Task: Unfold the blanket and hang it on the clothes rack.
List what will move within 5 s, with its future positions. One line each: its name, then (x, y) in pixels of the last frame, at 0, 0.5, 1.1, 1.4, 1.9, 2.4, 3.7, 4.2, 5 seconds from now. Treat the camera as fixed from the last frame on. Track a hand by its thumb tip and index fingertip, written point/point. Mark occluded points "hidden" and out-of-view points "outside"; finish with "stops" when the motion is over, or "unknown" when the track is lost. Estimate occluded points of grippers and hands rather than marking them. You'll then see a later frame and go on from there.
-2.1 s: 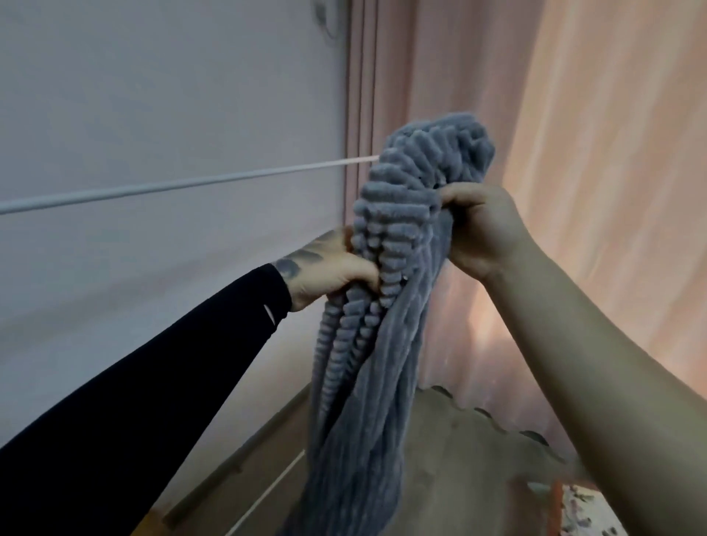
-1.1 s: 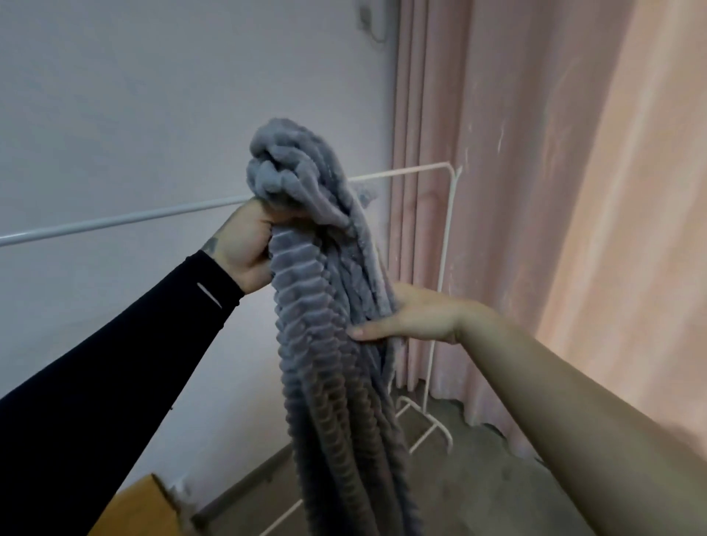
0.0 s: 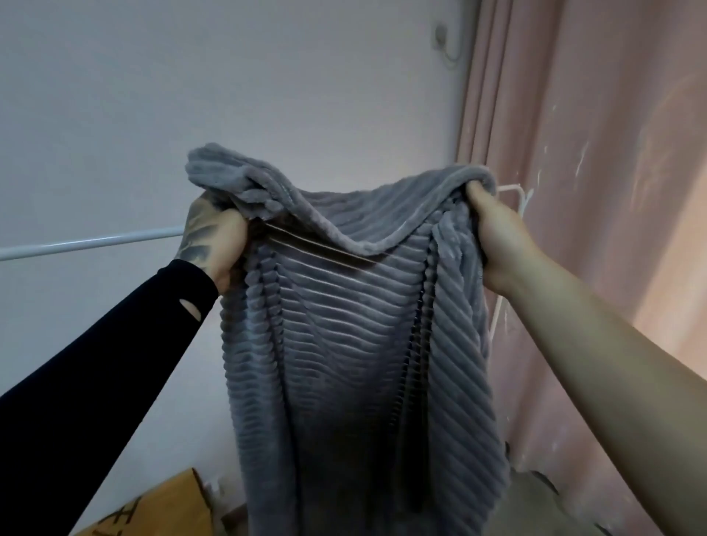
gray ribbed blanket: (359, 348) (340, 344) (297, 287) (264, 261) (281, 203) (286, 237) (295, 305) (330, 292) (356, 285)
left hand: (258, 203)/(266, 198) (355, 260)/(360, 256) (247, 134)/(259, 143) (228, 113)/(235, 123) (283, 147)/(283, 144) (256, 154)/(248, 163) (273, 195)/(258, 216) (247, 202)/(234, 215) (336, 207)/(319, 220)
right hand: (459, 182)/(436, 197) (330, 181)/(319, 160) (344, 271)/(341, 273) (284, 207)/(284, 185) (298, 121)/(299, 128) (258, 154)/(263, 147) (330, 212)/(321, 205) (429, 191)/(429, 185) (456, 184)/(459, 179)

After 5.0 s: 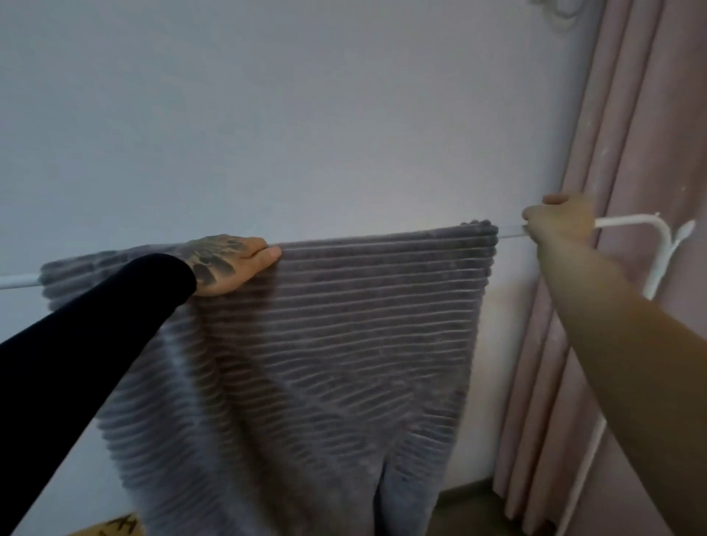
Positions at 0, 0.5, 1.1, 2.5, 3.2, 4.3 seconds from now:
gray ribbed blanket: (298, 376) (318, 391) (360, 389) (295, 394) (133, 463) (60, 497)
left hand: (280, 250)/(263, 266) (315, 247)/(273, 266) (361, 252)/(339, 252) (77, 301)/(70, 286) outside outside
right hand: (524, 213)/(536, 204) (487, 242)/(486, 253) (504, 211)/(511, 221) (382, 232)/(393, 265) (51, 266)/(101, 271) (41, 271)/(103, 291)

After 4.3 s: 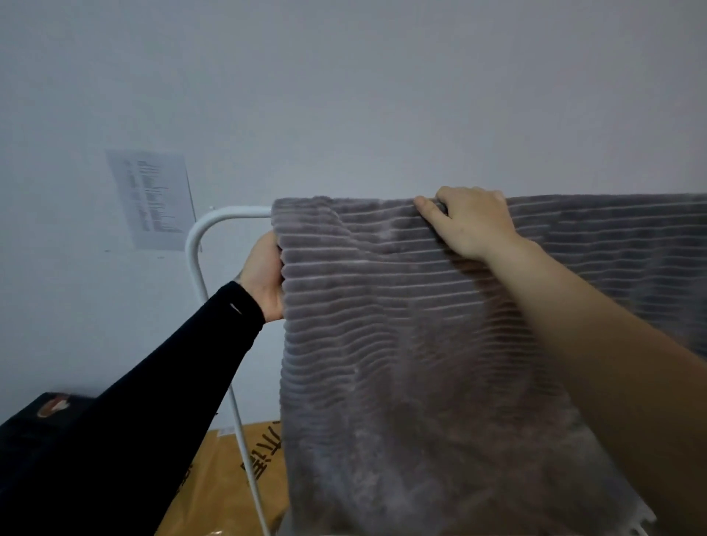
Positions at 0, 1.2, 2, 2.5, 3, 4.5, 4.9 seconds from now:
gray ribbed blanket: (475, 365) (471, 357) (575, 331) (674, 319) outside (682, 316) (705, 321)
left hand: (315, 228)/(319, 240) (379, 206)/(356, 215) (684, 205)/(609, 212) outside/(638, 217) outside outside outside
right hand: (419, 198)/(446, 220) (420, 186)/(436, 213) outside outside outside outside outside

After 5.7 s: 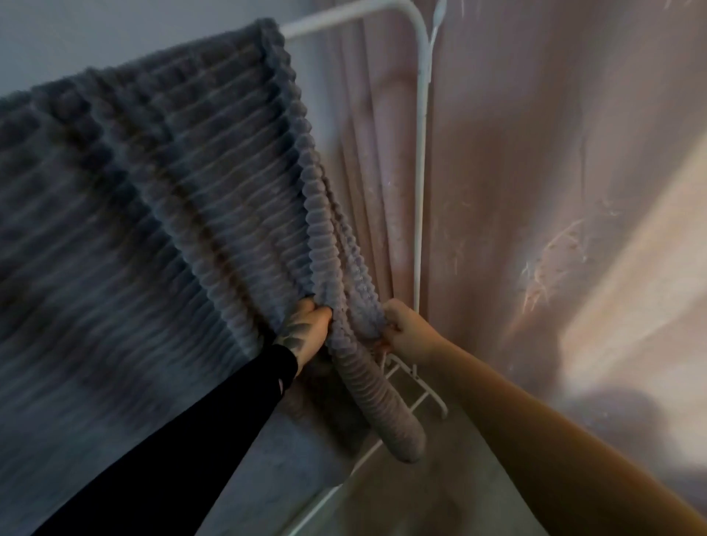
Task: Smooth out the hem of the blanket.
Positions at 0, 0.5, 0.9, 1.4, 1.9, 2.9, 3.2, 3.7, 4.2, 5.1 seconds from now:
gray ribbed blanket: (177, 271) (161, 267) (177, 262) (156, 286) (173, 351) (184, 347) (179, 351) (189, 310) (221, 298) (219, 314)
left hand: (326, 305)/(332, 301) (333, 350)/(328, 334) (327, 394)/(329, 393) (318, 404)/(309, 399) (393, 453)/(383, 453) (378, 384)/(359, 362) (382, 390)/(364, 368) (367, 407)/(345, 400) (472, 406)/(442, 379) (364, 410)/(375, 417)
right hand: (382, 329)/(377, 322) (347, 359)/(350, 353) (340, 382)/(343, 372) (384, 362)/(383, 354) (414, 388)/(412, 388) (441, 409)/(439, 407) (439, 405)/(436, 403) (437, 374)/(431, 369) (443, 364)/(437, 372) (452, 407)/(446, 405)

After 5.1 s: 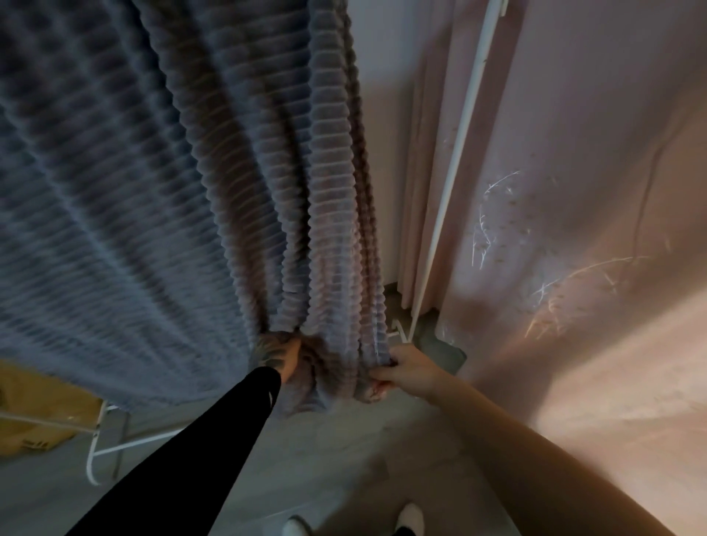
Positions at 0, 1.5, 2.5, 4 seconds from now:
gray ribbed blanket: (193, 199) (206, 209) (219, 205) (184, 216)
left hand: (294, 338)/(300, 348) (391, 358)/(372, 344) (372, 335)/(374, 336) (274, 323)/(276, 328)
right hand: (370, 375)/(367, 371) (387, 378)/(374, 375) (380, 400)/(390, 386) (377, 340)/(379, 342)

